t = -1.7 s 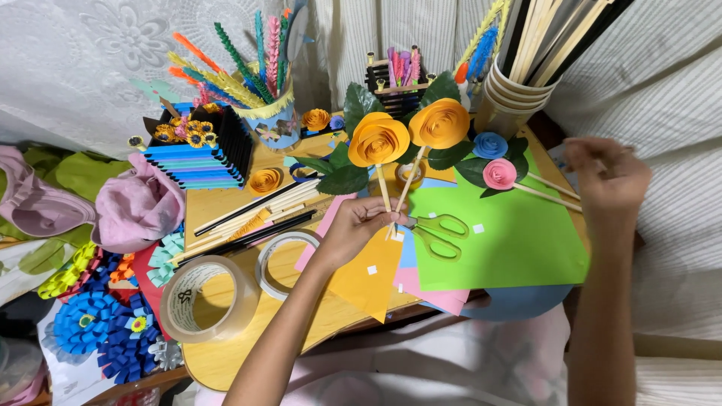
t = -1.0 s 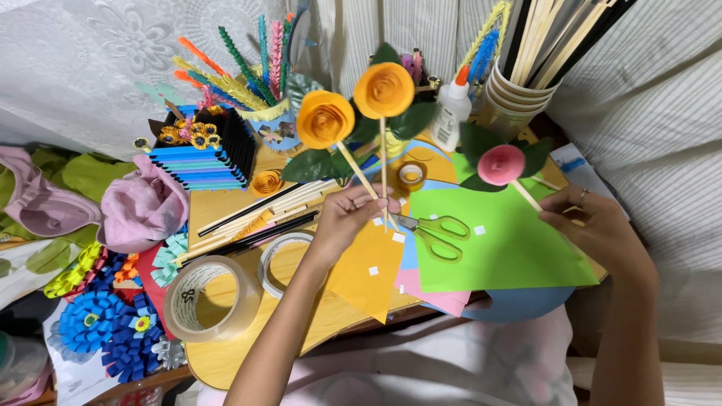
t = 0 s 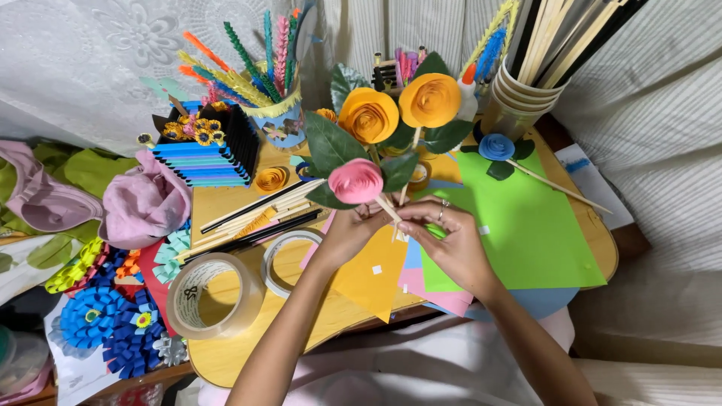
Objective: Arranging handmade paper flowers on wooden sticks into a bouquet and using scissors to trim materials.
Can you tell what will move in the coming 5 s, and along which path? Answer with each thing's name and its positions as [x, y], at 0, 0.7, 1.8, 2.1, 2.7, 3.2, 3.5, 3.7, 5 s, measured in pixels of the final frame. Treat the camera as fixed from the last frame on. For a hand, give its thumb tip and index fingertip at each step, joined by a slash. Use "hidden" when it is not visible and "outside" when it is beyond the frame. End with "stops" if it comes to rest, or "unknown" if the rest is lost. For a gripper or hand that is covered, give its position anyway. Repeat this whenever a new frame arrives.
orange paper rose on a stick: [368, 116] [377, 125] [364, 133] [365, 119] [361, 107] [370, 120] [370, 111] [360, 115] [367, 114]
orange paper rose on a stick: [430, 100] [444, 110] [453, 106] [450, 95] [488, 98] [452, 95] [461, 95] [505, 108] [437, 133]
pink paper rose on a stick: [355, 182] [349, 172] [424, 137] [420, 121] [443, 117] [403, 116] [403, 109] [397, 109] [402, 114]
left hand: [399, 210]/[405, 204] [403, 214]/[415, 203] [405, 213]/[413, 196] [406, 211]/[416, 194] [403, 197]/[415, 181] [407, 206]/[412, 187] [407, 202]/[413, 181] [403, 200]/[412, 183] [395, 199]/[402, 181]
right hand: [401, 227]/[394, 213] [403, 215]/[399, 205] [415, 206]/[410, 192] [406, 200]/[404, 190] [413, 190]/[408, 182] [405, 192]/[407, 181] [406, 192]/[405, 178] [419, 186]/[416, 174] [412, 208]/[408, 207]

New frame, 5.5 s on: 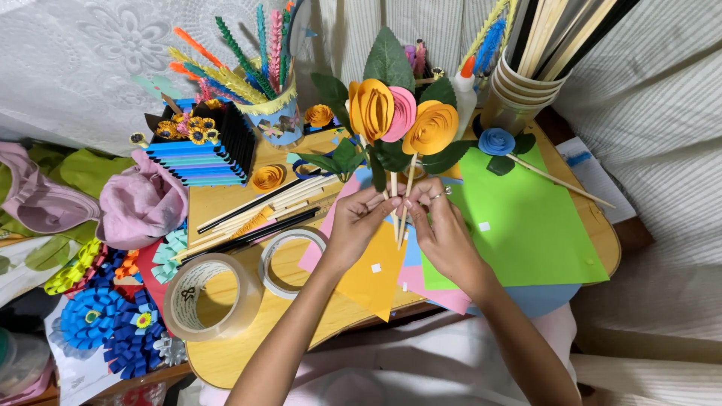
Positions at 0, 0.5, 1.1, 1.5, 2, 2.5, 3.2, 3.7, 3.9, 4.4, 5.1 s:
orange paper rose on a stick: [371, 109] [357, 108] [357, 112] [376, 111] [360, 119] [384, 135] [357, 120] [326, 101] [315, 103] [328, 108] [364, 118]
orange paper rose on a stick: [431, 127] [425, 133] [442, 127] [443, 118] [444, 126] [468, 129] [432, 117] [412, 97] [400, 94] [418, 98] [455, 118]
pink paper rose on a stick: [400, 113] [395, 105] [404, 101] [414, 98] [407, 110] [431, 117] [391, 99] [373, 81] [360, 80] [375, 84] [418, 101]
blue paper rose on a stick: [496, 142] [496, 142] [496, 142] [496, 142] [496, 142] [496, 142] [496, 142] [492, 143] [495, 136] [402, 195] [338, 176]
left hand: [400, 200]/[404, 180] [398, 196]/[403, 177] [401, 199]/[407, 173] [409, 207]/[417, 181] [400, 199]/[412, 181] [409, 213]/[423, 195] [403, 207]/[416, 198] [376, 193]/[392, 187] [371, 190]/[386, 186] [390, 220]/[390, 181] [415, 236]/[410, 202]
right hand: [412, 202]/[413, 203] [406, 202]/[402, 188] [407, 194]/[401, 183] [413, 188]/[410, 176] [405, 192]/[404, 178] [403, 192]/[399, 182] [446, 195]/[438, 182] [566, 191]/[561, 188] [567, 198]/[562, 192] [457, 241]/[459, 233] [405, 235]/[403, 225]

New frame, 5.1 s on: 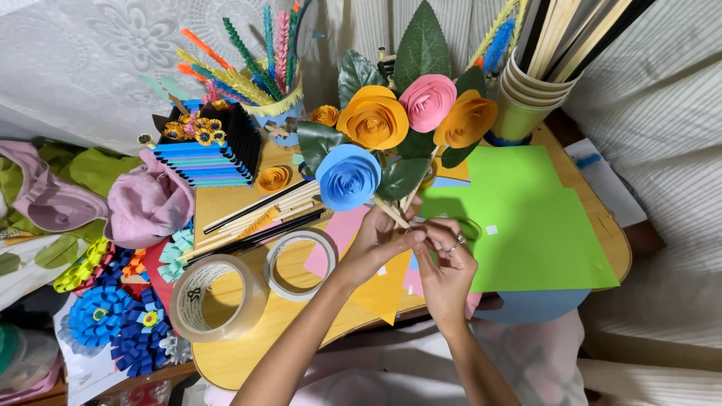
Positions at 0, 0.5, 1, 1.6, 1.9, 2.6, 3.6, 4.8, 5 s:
orange paper rose on a stick: [373, 118] [380, 124] [379, 124] [379, 121] [382, 122] [376, 118] [372, 111] [392, 121] [369, 112]
orange paper rose on a stick: [466, 120] [471, 125] [468, 123] [468, 119] [468, 122] [466, 120] [465, 122] [469, 131] [448, 115]
pink paper rose on a stick: [429, 101] [434, 108] [433, 107] [432, 104] [434, 105] [430, 106] [434, 108] [444, 112] [419, 97]
blue paper rose on a stick: [347, 177] [339, 166] [313, 187] [314, 197] [341, 166] [344, 161] [338, 144] [346, 144] [327, 140]
left hand: [424, 237]/[419, 203] [404, 218]/[414, 191] [409, 221]/[419, 196] [408, 223]/[414, 193] [406, 218]/[414, 187] [402, 213]/[420, 200] [404, 205]/[415, 201] [409, 205]/[424, 193] [399, 198]/[411, 187]
right hand: [413, 236]/[412, 226] [408, 228]/[407, 221] [399, 233]/[395, 227] [395, 239]/[395, 226] [405, 231]/[403, 219] [405, 224]/[407, 215] [412, 223]/[417, 206] [415, 197]/[412, 184] [412, 209]/[417, 181]

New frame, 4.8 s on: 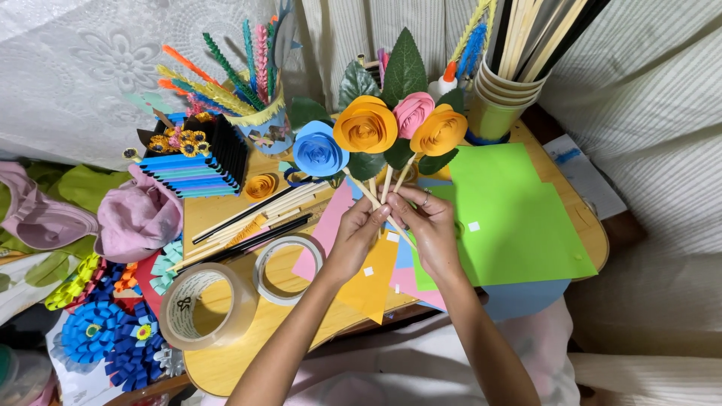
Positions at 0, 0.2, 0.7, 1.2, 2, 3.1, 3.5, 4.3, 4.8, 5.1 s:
orange paper rose on a stick: [365, 125] [343, 117] [332, 118] [297, 107] [310, 106] [305, 116] [326, 108] [320, 115] [335, 120] [322, 115]
orange paper rose on a stick: [439, 131] [418, 116] [407, 111] [368, 97] [375, 89] [366, 97] [383, 101] [407, 123] [409, 121] [397, 115]
pink paper rose on a stick: [414, 114] [390, 101] [377, 95] [336, 85] [348, 79] [333, 90] [352, 92] [353, 101] [368, 102] [354, 97]
blue paper rose on a stick: [319, 149] [301, 147] [295, 149] [272, 144] [271, 145] [302, 175] [338, 168] [315, 169] [317, 169] [298, 162]
left hand: [386, 206]/[400, 192] [377, 199]/[388, 188] [380, 195]/[391, 190] [356, 185]/[370, 185] [349, 176]/[360, 176] [353, 191]/[364, 175] [356, 189]/[365, 190] [352, 197]/[364, 189] [359, 211]/[368, 180] [366, 196]/[373, 176]
right hand: [391, 198]/[388, 185] [387, 208]/[391, 181] [386, 219]/[384, 192] [390, 215]/[386, 189] [362, 214]/[362, 203] [366, 199]/[355, 196] [367, 201]/[357, 200] [363, 202]/[356, 202] [367, 201]/[357, 200] [369, 203]/[362, 203]

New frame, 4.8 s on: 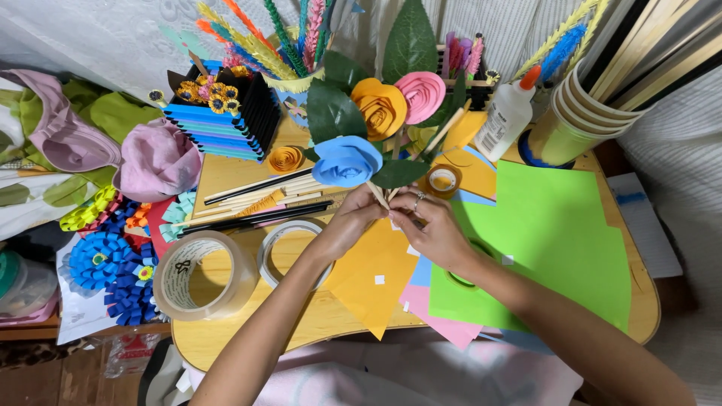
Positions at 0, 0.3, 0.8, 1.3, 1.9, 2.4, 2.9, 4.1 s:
orange paper rose on a stick: [379, 109] [366, 103] [367, 109] [365, 114] [399, 168] [449, 237] [364, 135] [394, 141]
orange paper rose on a stick: [463, 129] [453, 122] [454, 124] [459, 126] [483, 163] [517, 190] [459, 130] [469, 152]
pink paper rose on a stick: [421, 97] [408, 89] [416, 95] [415, 98] [446, 136] [492, 196] [404, 100] [444, 122]
blue paper rose on a stick: [346, 161] [327, 149] [318, 148] [302, 168] [343, 223] [388, 287] [310, 199] [325, 176]
left hand: [382, 216]/[400, 184] [394, 205]/[407, 185] [393, 195]/[411, 181] [392, 192]/[408, 186] [393, 212]/[377, 235] [400, 245]/[420, 198] [395, 188]/[412, 210] [411, 219]/[423, 215]
right hand: [393, 209]/[383, 206] [394, 211]/[387, 210] [393, 210]/[390, 206] [391, 214]/[386, 212] [387, 217]/[389, 209] [433, 211]/[424, 203] [403, 200]/[402, 192] [405, 205]/[400, 186]

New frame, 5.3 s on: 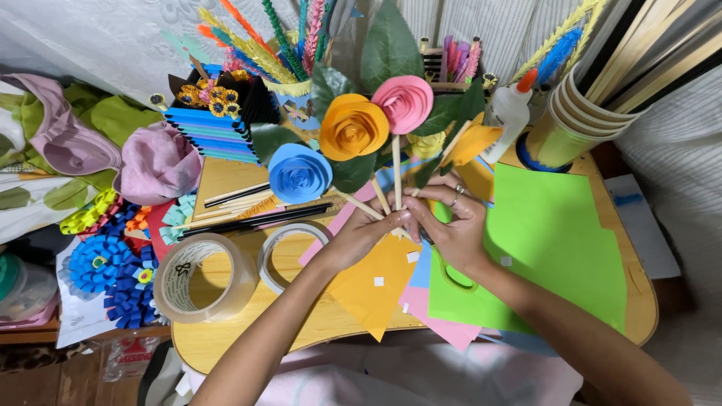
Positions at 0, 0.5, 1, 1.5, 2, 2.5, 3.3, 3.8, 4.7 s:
orange paper rose on a stick: [353, 127] [346, 136] [348, 139] [378, 210] [412, 273] [416, 274] [423, 234] [441, 231] [461, 226]
orange paper rose on a stick: [472, 141] [478, 145] [468, 140] [485, 172] [503, 188] [501, 180] [495, 155] [491, 143] hidden
pink paper rose on a stick: [403, 104] [397, 112] [400, 116] [429, 169] [460, 229] [460, 224] [463, 184] [474, 175] [494, 172]
blue paper rose on a stick: [299, 174] [293, 179] [294, 181] [309, 241] [334, 302] [338, 305] [346, 282] [367, 280] [388, 276]
left hand: [412, 215]/[427, 199] [407, 209]/[426, 198] [412, 214]/[428, 200] [401, 220]/[411, 211] [399, 212]/[417, 192] [388, 207]/[404, 192] [379, 209]/[400, 188] [396, 222]/[396, 186] [398, 232]/[398, 191]
right hand: [413, 197]/[410, 191] [412, 198]/[414, 193] [414, 198]/[413, 193] [473, 213]/[467, 202] [447, 224]/[459, 201] [439, 214]/[438, 212] [439, 295]/[428, 263] [400, 319]/[399, 315] [402, 316]/[397, 304]

